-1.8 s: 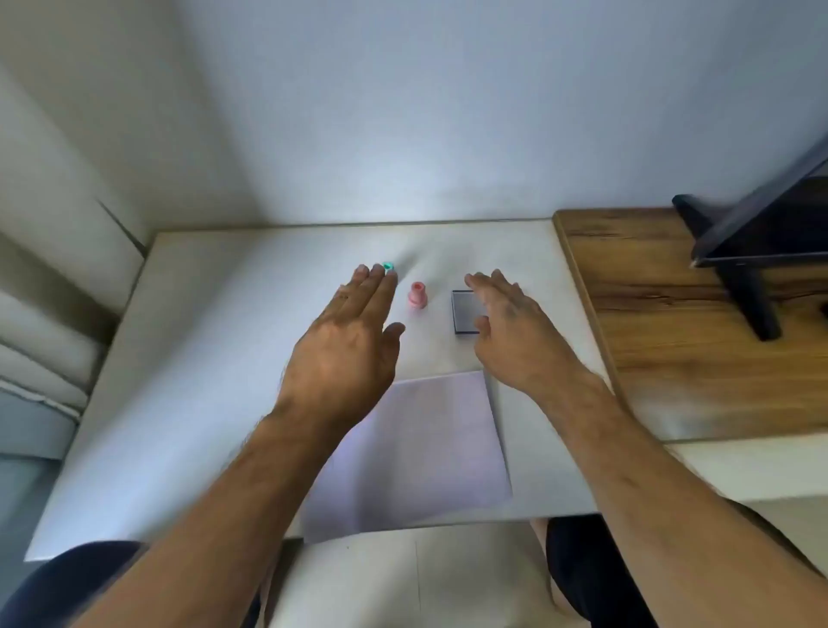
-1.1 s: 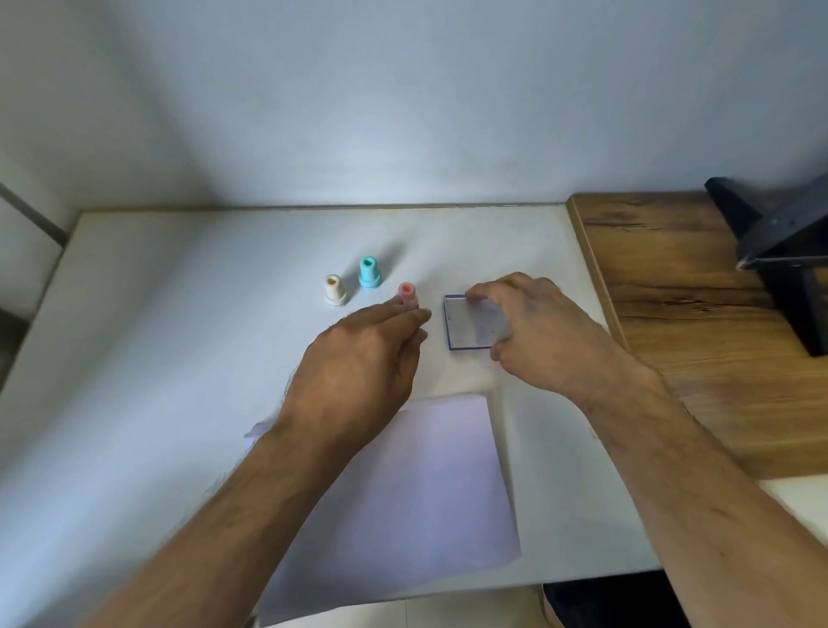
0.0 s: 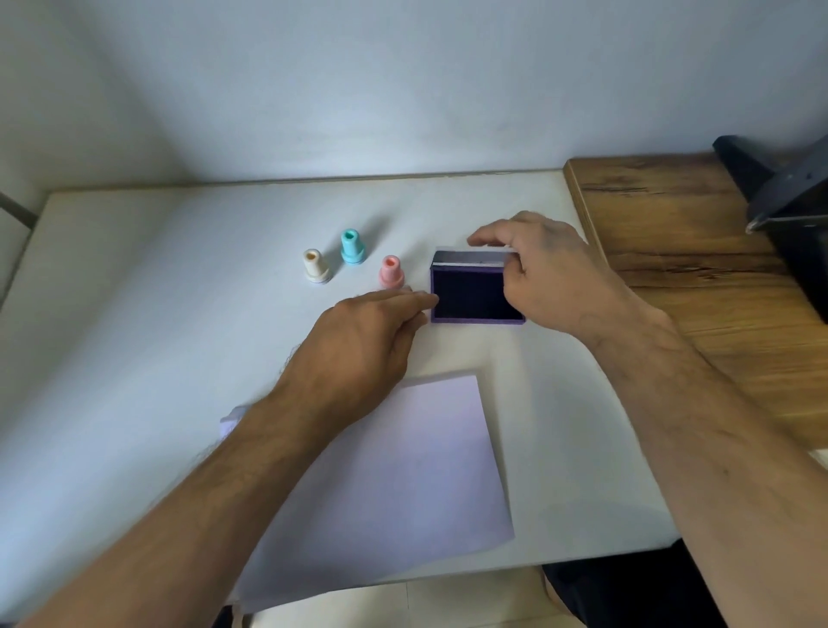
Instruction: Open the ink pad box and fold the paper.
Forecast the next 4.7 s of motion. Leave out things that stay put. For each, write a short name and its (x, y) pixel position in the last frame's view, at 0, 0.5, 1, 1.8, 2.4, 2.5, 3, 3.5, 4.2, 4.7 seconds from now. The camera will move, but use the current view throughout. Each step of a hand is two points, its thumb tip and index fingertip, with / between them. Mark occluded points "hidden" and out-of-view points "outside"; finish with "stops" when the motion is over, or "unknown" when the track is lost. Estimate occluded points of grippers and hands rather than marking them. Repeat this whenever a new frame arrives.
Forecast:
purple ink pad box with hinged lid: (476, 287) (479, 273) (478, 272) (481, 263) stops
white sheet of paper: (375, 482) (375, 482) (375, 482) (375, 482) (381, 432) (381, 427) (368, 428) (366, 420) stops
left hand: (421, 310)/(439, 290) (444, 328)/(455, 298) (442, 326)/(453, 294) (316, 421)/(325, 356) (314, 377)/(332, 360) (314, 370)/(330, 348) (320, 384)/(333, 362) (307, 385)/(301, 349) (302, 406)/(266, 342) (317, 345)/(295, 321)
right hand: (515, 259)/(474, 234) (518, 237)/(521, 186) (511, 234)/(519, 198) (363, 418)/(351, 358) (379, 371)/(361, 357) (377, 368)/(358, 347) (357, 399)/(358, 356) (406, 386)/(397, 356) (416, 382)/(443, 326) (411, 322)/(442, 338)

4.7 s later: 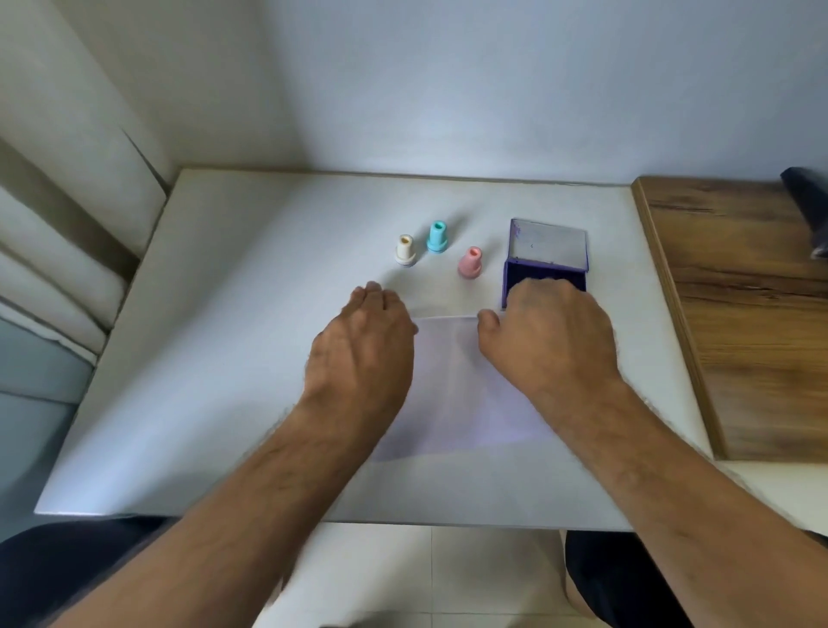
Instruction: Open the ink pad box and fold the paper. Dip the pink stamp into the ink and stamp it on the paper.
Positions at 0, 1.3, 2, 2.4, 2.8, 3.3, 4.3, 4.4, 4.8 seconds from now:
pink stamp: (471, 262) (447, 263) (445, 264) (453, 258) (453, 253) (451, 255) (492, 238) (497, 235) (540, 252)
pink stamp cap: hidden (432, 261) (420, 259) (377, 262) (370, 276) stops
left hand: (409, 316)/(387, 295) (439, 273)/(437, 232) (431, 272)/(423, 240) (396, 269)/(386, 251) (378, 269)/(366, 242) (378, 274)/(368, 256) (446, 254)/(458, 236) (447, 254)/(461, 236) (477, 274)/(485, 257)
right hand: (494, 305)/(521, 322) (451, 252)/(437, 265) (455, 257)/(444, 251) (464, 252)/(455, 248) (464, 248)/(457, 241) (461, 252)/(455, 242) (494, 258)/(505, 226) (498, 255)/(509, 221) (548, 243)/(552, 230)

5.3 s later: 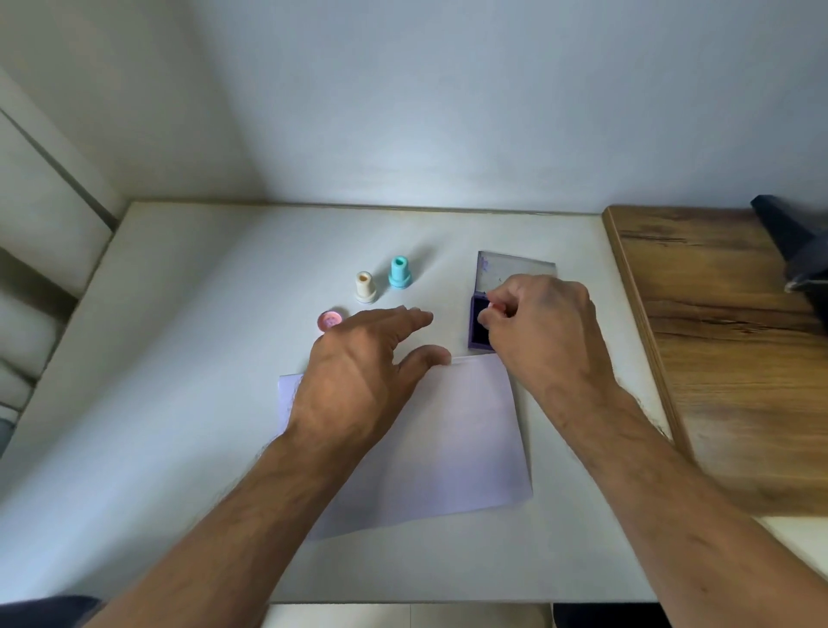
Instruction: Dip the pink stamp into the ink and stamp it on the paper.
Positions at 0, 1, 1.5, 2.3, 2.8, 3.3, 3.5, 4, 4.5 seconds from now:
pink stamp: (494, 311) (490, 317) (487, 317) (491, 313) (490, 309) (354, 340) (345, 330) (323, 350) (299, 368)
left hand: (448, 344)/(431, 309) (417, 337)/(414, 320) (418, 337)/(414, 327) (412, 338)/(411, 329) (355, 349)/(366, 341) (322, 386)/(323, 353) (318, 375)/(326, 362) (304, 371)/(298, 355) (291, 392)/(287, 361)
right hand: (490, 305)/(492, 297) (489, 308)/(495, 295) (488, 305)/(494, 295) (488, 306)/(493, 294) (487, 301)/(492, 294) (347, 329)/(367, 326) (347, 322)/(358, 315) (323, 346)/(329, 334) (293, 369)/(292, 342)

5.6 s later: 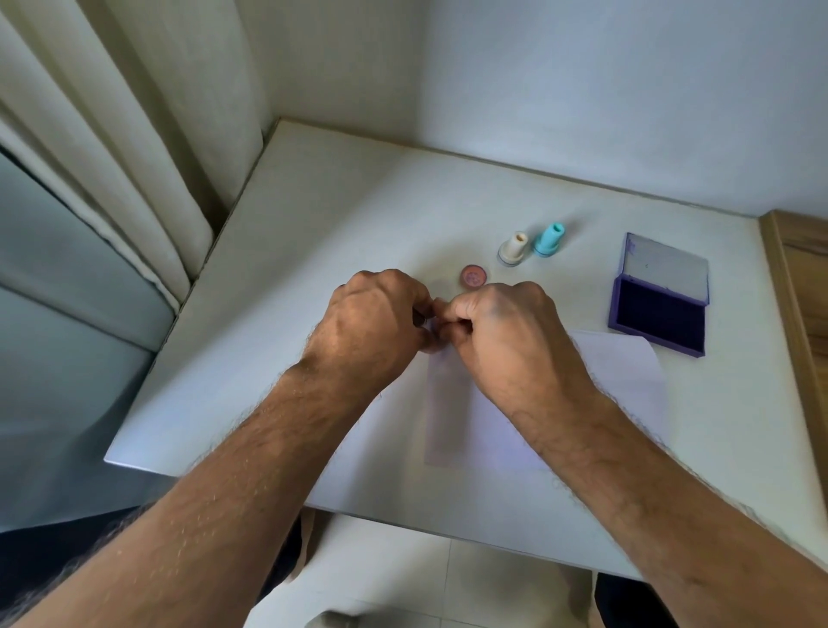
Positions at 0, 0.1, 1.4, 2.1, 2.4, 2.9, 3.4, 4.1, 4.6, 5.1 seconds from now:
pink stamp: (440, 321) (442, 319) (553, 285) (570, 260) (564, 264) (571, 251) (565, 243) stops
pink stamp cap: (474, 276) (474, 276) (474, 276) (478, 274) (478, 278) (502, 258) (536, 230) (542, 229) (547, 231) (549, 232)
left hand: (438, 332)/(432, 316) (436, 333)/(433, 318) (440, 317)/(438, 284) (487, 268)/(484, 243) (470, 269)/(477, 264) (523, 227)/(518, 214) (538, 221)/(535, 216) (539, 222)/(545, 218) (543, 226)/(545, 233) (544, 231)/(555, 217)
right hand: (447, 316)/(439, 312) (450, 317)/(438, 314) (554, 284)/(566, 263) (572, 259)/(579, 240) (562, 265)/(569, 247) (566, 261)/(572, 240) (561, 258)/(570, 236) (561, 259)/(572, 247) (575, 249)/(574, 254) (568, 252)/(582, 243)

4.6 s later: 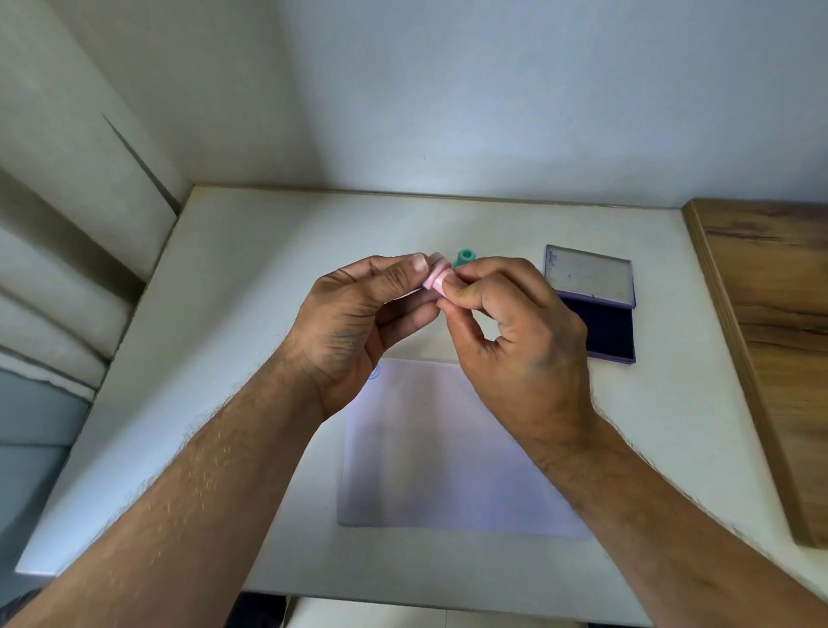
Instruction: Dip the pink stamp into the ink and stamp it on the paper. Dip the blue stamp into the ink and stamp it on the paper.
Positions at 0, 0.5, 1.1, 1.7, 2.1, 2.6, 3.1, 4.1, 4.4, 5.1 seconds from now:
pink stamp: (441, 278) (439, 281) (438, 296) (419, 307) (409, 297) (406, 303) stops
pink stamp cap: (432, 268) (426, 271) (420, 285) (410, 314) stops
blue stamp: (464, 258) (464, 258) (464, 258) (464, 258) (464, 258) (464, 258) (468, 251) (487, 296) (493, 288) (539, 273)
blue stamp cap: hidden hidden hidden hidden hidden hidden (452, 258) (468, 293) (464, 279) (471, 285)
left hand: (421, 266)/(432, 269) (413, 274)/(432, 255) (417, 307)/(426, 266) (363, 275)/(372, 252) (372, 270)/(382, 254) (374, 272)/(385, 254) (418, 285)/(413, 240) (483, 313)/(474, 269) (483, 301)/(470, 244) (486, 307)/(481, 263)
right hand: (457, 284)/(459, 288) (449, 289)/(461, 277) (447, 279)/(424, 294) (414, 298)/(413, 277) (398, 293)/(399, 277) (480, 254)/(474, 212) (467, 247)/(468, 223) (494, 299)/(484, 281) (498, 306)/(497, 274) (558, 268)/(556, 258)

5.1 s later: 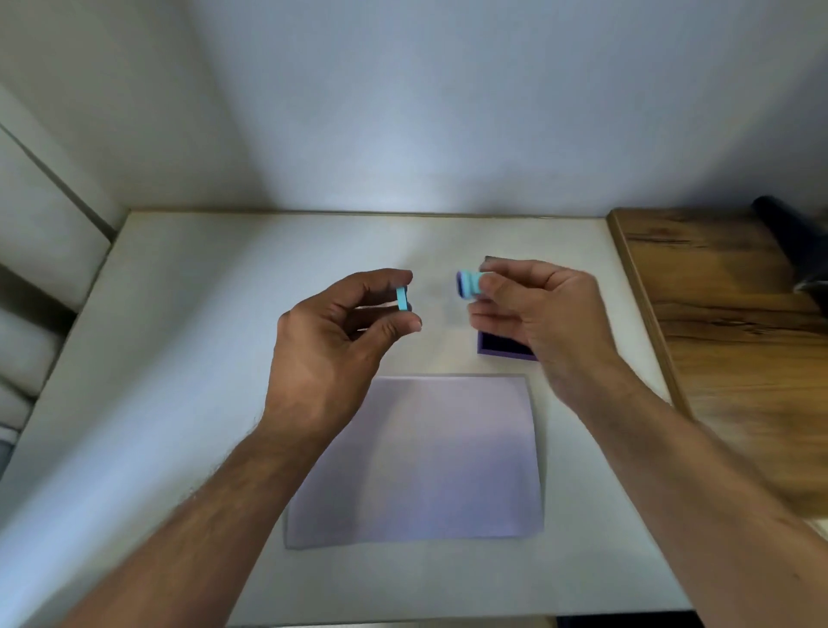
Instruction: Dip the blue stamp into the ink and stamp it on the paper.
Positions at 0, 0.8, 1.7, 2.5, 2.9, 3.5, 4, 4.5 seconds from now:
blue stamp: (472, 284) (502, 324) (502, 324) (505, 322) (491, 304) (454, 298) (441, 306) (354, 357)
blue stamp cap: (402, 299) (400, 318) (384, 317) (315, 339) (283, 328) (298, 335) (308, 339) (300, 345)
left hand: (418, 319)/(411, 277) (415, 332)/(410, 296) (397, 332)/(390, 296) (329, 355)/(328, 321) (302, 336)/(292, 310) (321, 343)/(306, 327) (317, 349)/(307, 335) (326, 413)/(319, 371)
right hand: (487, 279)/(485, 269) (515, 315)/(507, 319) (499, 326)/(506, 304) (490, 324)/(501, 302) (482, 297)/(496, 283) (450, 291)/(463, 272) (437, 299)/(447, 277) (360, 356)/(363, 342)

